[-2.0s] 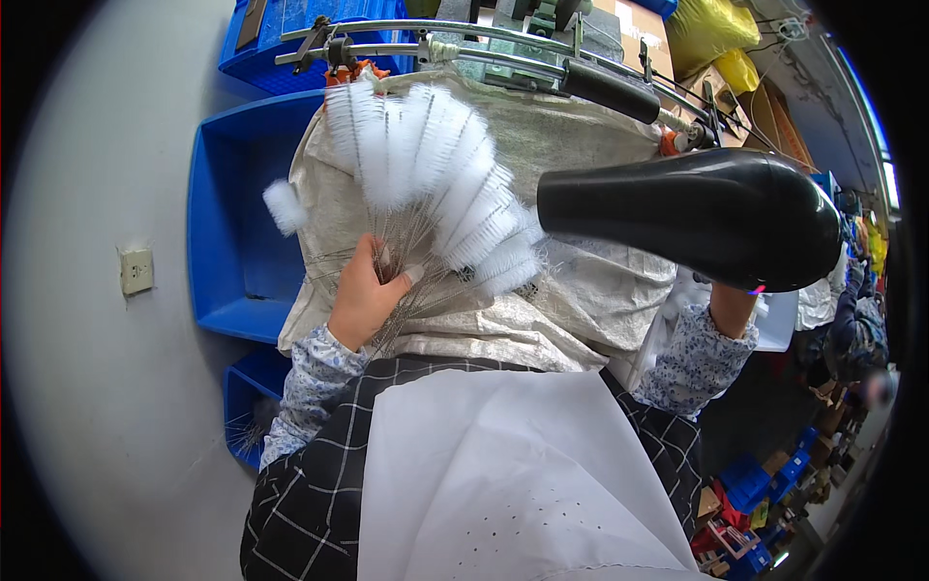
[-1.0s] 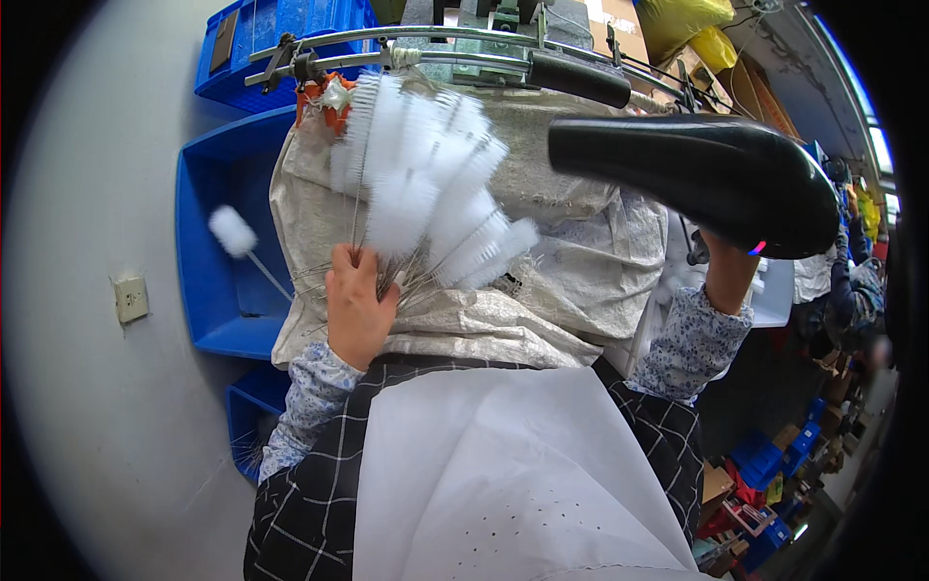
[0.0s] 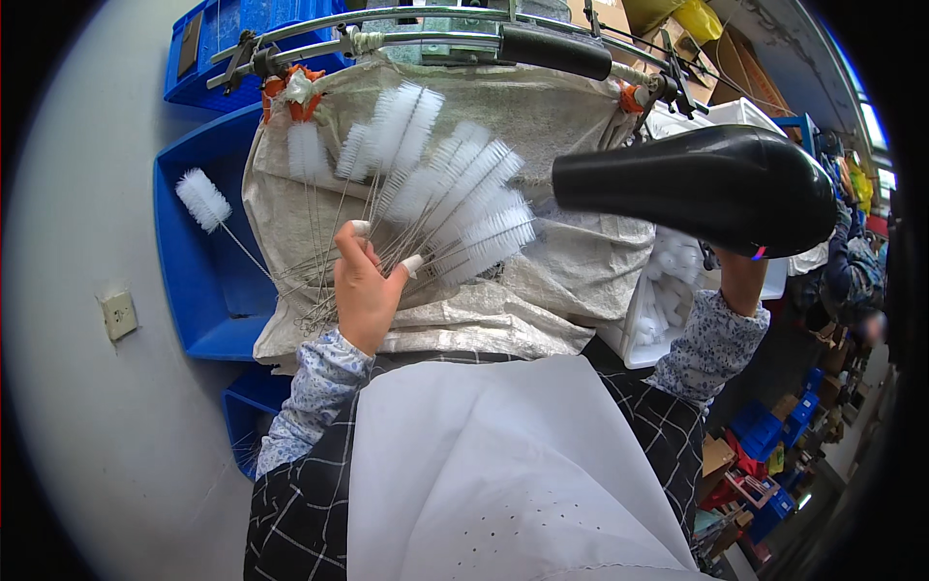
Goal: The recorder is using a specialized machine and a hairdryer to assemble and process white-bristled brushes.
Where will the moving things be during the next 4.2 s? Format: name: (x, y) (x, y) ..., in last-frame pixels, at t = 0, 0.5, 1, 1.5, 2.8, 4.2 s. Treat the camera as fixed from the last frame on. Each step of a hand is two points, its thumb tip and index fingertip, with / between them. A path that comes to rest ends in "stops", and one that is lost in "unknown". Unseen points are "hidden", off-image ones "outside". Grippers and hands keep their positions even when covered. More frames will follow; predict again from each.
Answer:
black hairdryer: (708, 186) (699, 164) (692, 181) (688, 181) (641, 152) (608, 140)
bunch of white-bristled wire brushes: (428, 211) (410, 219) (412, 219) (436, 221) (292, 192) (312, 182)
left hand: (412, 261)/(369, 227) (380, 287)/(344, 242) (342, 255)/(318, 248) (400, 318)/(360, 251) (358, 236)/(344, 222) (372, 230)/(397, 173)
right hand: (706, 226)/(730, 197) (689, 199)/(719, 164) (683, 217)/(699, 192) (672, 219)/(686, 193) (647, 193)/(665, 159) (617, 180)/(638, 147)

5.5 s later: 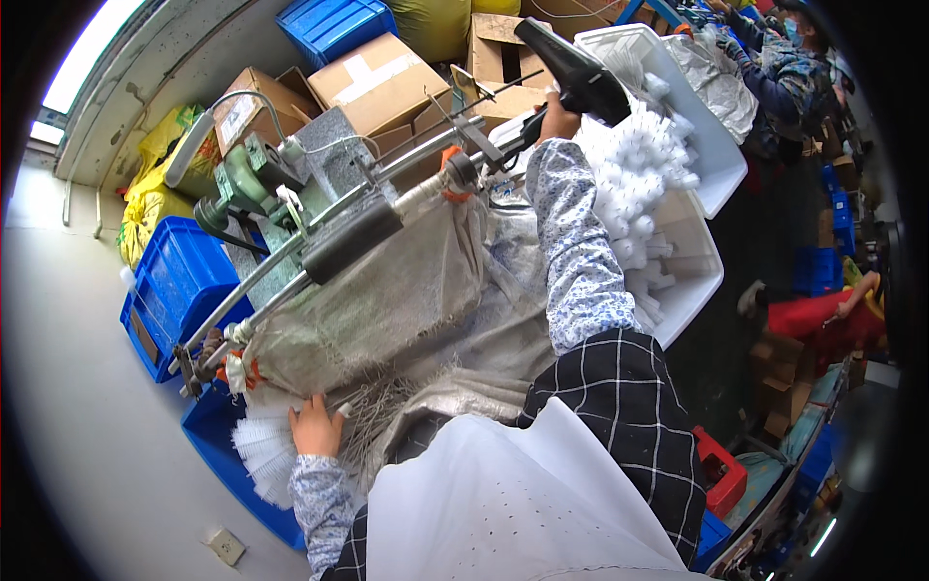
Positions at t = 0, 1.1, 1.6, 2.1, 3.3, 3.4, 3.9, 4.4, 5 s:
black hairdryer: (578, 76) (391, 73) stops
bunch of white-bristled wire brushes: (305, 439) (305, 439) (305, 439) (311, 456) (287, 439) stops
white-bristled wire brush: hidden hidden hidden hidden (337, 246) (332, 210) (320, 150) (325, 151) (328, 143)
white-bristled wire brush: hidden hidden hidden hidden hidden hidden (228, 443) (189, 455) (203, 480)
left hand: (339, 416)/(319, 399) (344, 413)/(323, 380) (251, 486)/(255, 476) (249, 465)/(257, 445) (234, 448)/(233, 442) (234, 451)/(234, 445) (207, 463)/(203, 451) (171, 487)/(161, 471) (177, 504)/(170, 482)
right hand: (546, 92)/(558, 95) (539, 89)/(538, 79) (376, 352)/(352, 328) (336, 414)/(309, 394) (363, 272)/(344, 261) (359, 227)/(348, 211) (352, 142)/(339, 128) (350, 142)/(332, 133) (376, 141)/(372, 101)

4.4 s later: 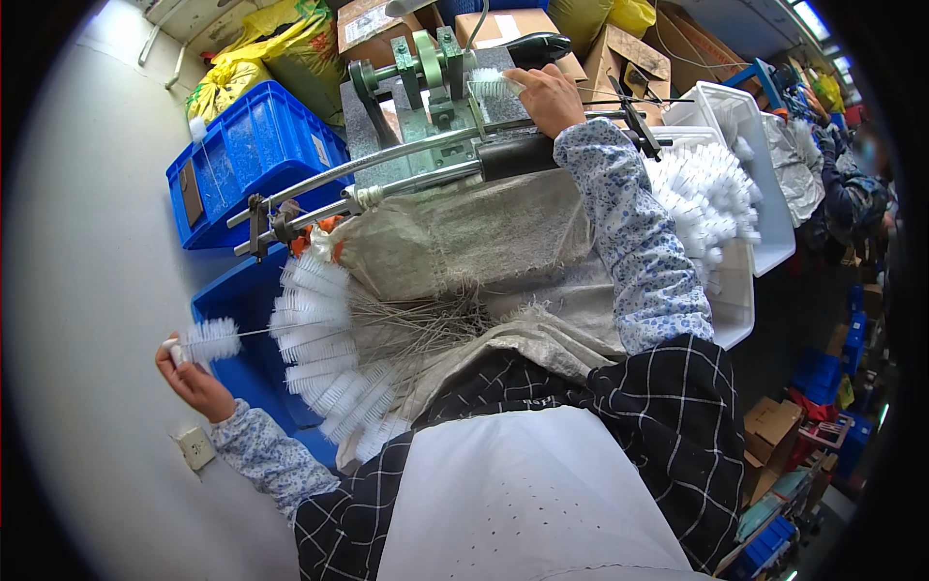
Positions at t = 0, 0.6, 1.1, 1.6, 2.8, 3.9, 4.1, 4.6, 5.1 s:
sliding carriage with black grip: (521, 157) (521, 157) (486, 161) (428, 177) (526, 156) stops
white-bristled wire brush: (492, 84) (493, 79) (462, 82) (406, 95) (500, 68) (530, 291) stops
white-bristled wire brush: (211, 340) (231, 369) (241, 356) (256, 348) (300, 307) (407, 276) (430, 290) (490, 83) (491, 81)
white-bristled wire brush: hidden hidden hidden hidden hidden hidden hidden (317, 353) (244, 360)
left hand: (174, 373)/(166, 350) (184, 392)/(183, 363) (191, 381)/(190, 347) (198, 369)/(198, 333) (237, 315)/(248, 278) (345, 287)/(353, 269) (346, 326)/(348, 306) (285, 357)/(285, 363) (211, 375)/(211, 367)
right hand: (515, 88)/(500, 73) (534, 97)/(542, 64) (504, 98)/(506, 75) (459, 109)/(455, 87) (574, 66)/(559, 62) (531, 276)/(505, 274) (463, 269)/(444, 263) (514, 87)/(506, 71) (519, 86)/(507, 75)

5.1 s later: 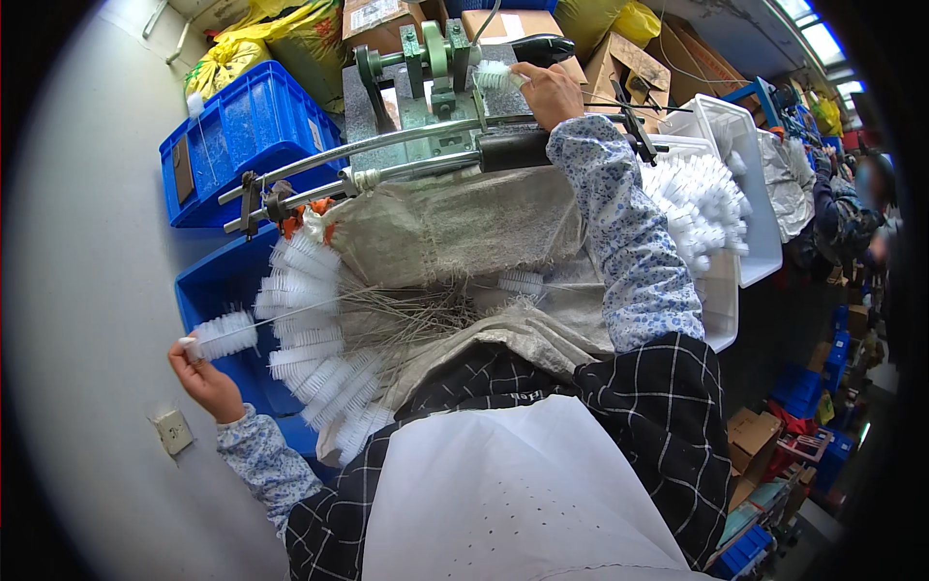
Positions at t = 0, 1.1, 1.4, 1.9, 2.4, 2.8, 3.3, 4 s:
sliding carriage with black grip: (525, 150) (525, 150) (485, 156) (420, 167) (521, 151) stops
white-bristled wire brush: (496, 76) (494, 73) (467, 74) (406, 83) (497, 70) (529, 65) (516, 141) (484, 302)
white-bristled wire brush: (225, 336) (222, 342) (212, 347) (222, 332) (220, 329) (279, 282) (429, 269) (492, 76)
left hand: (191, 348)/(191, 341) (169, 356)/(176, 338) (162, 364)/(163, 346) (165, 349)/(170, 330) (168, 342)/(170, 326) (217, 274)/(226, 260) (384, 258)/(380, 250) (272, 295)/(271, 293)
right hand: (523, 83)/(512, 71) (535, 95)/(540, 69) (509, 93)/(511, 73) (453, 101)/(453, 83) (539, 81)/(541, 68) (588, 71)/(576, 65) (468, 266)/(450, 265) (515, 84)/(508, 70)

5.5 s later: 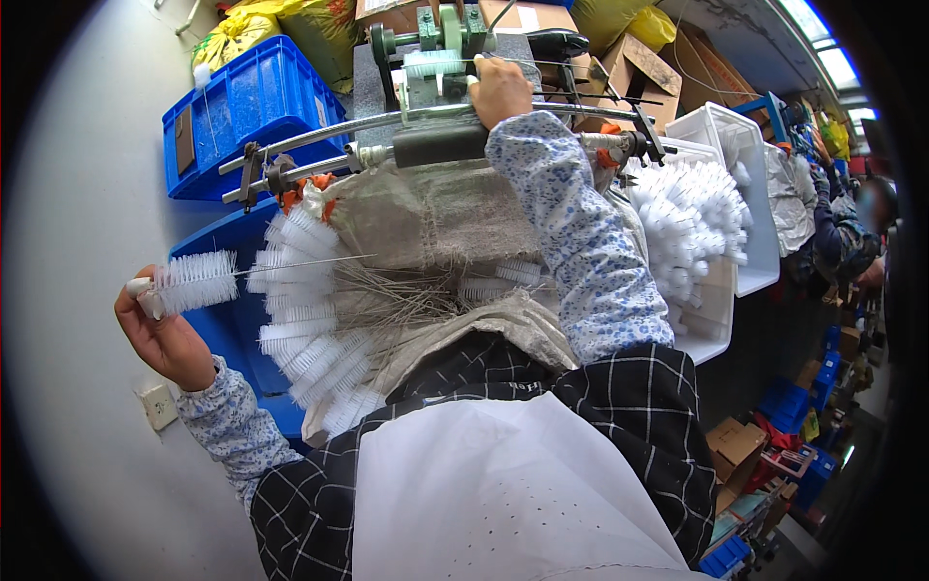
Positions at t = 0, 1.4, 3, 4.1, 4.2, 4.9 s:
sliding carriage with black grip: (441, 145) (532, 140) (505, 140) (528, 139) stops
white-bristled wire brush: (433, 62) (471, 294) hidden hidden hidden hidden
white-bristled wire brush: (196, 280) (431, 228) (488, 61) (513, 60) (513, 61) (444, 308)
white-bristled wire brush: hidden hidden (171, 244) (278, 192) (287, 193) (461, 125)
left hand: (144, 307)/(135, 284) (382, 230)/(386, 212) (121, 266)/(119, 239) (211, 197)/(219, 175) (220, 195)/(230, 172) (323, 212)/(328, 199)
right hand: (473, 81)/(477, 64) (482, 238)/(461, 236) (529, 81)/(532, 62) (577, 65)/(569, 54) (581, 66)/(571, 56) (495, 143)/(481, 130)

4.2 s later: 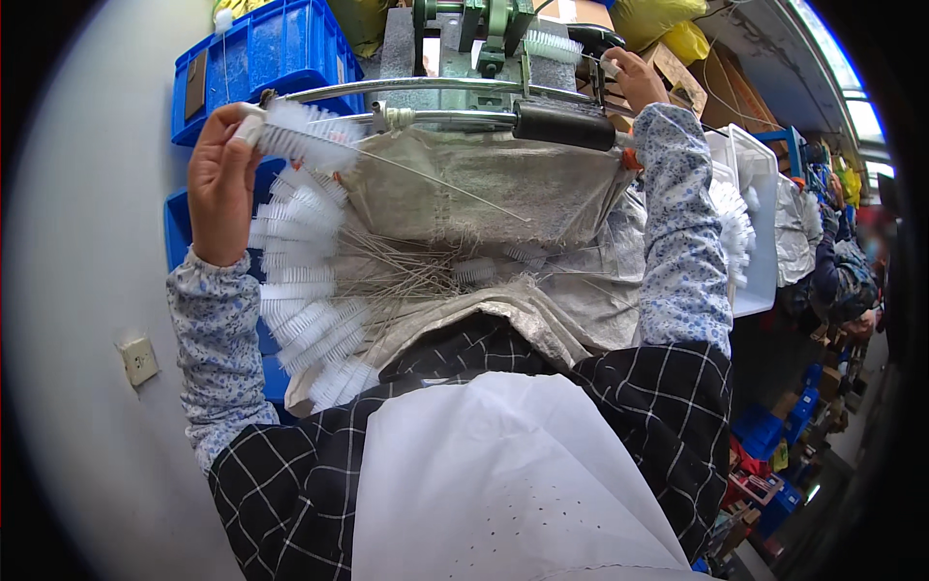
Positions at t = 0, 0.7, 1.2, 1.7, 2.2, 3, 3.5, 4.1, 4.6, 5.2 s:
sliding carriage with black grip: (563, 126) (563, 126) (563, 126) (563, 126) (551, 125) (519, 121) (565, 125) stops
white-bristled wire brush: (553, 48) (452, 285) stops
white-bristled wire brush: (311, 137) (508, 97) (553, 48) (550, 43) (544, 43) (518, 39) (558, 47) (495, 255) stops
white-bristled wire brush: hidden hidden (308, 199) (261, 182) (193, 183) (203, 178) (288, 151) (448, 164) (549, 48) (544, 44)
white-bristled wire brush: hidden hidden hidden hidden hidden hidden hidden hidden (296, 221) (191, 193)
left hand: (235, 131)/(248, 108) (343, 165)/(350, 152) (286, 197)/(284, 185) (225, 164)/(230, 163) (132, 179)/(138, 159) (145, 171)/(149, 149) (227, 127)/(237, 103) (389, 137)/(396, 135) (263, 211)/(261, 208) (141, 194)/(143, 174)
right hand: (620, 65)/(612, 54) (530, 123)/(517, 108) (568, 63)/(565, 49) (570, 58)/(560, 42) (576, 71)/(584, 52) (554, 68)/(560, 52) (622, 67)/(611, 58) (546, 182)/(515, 178) (577, 65)/(573, 49) (574, 57)/(548, 40)

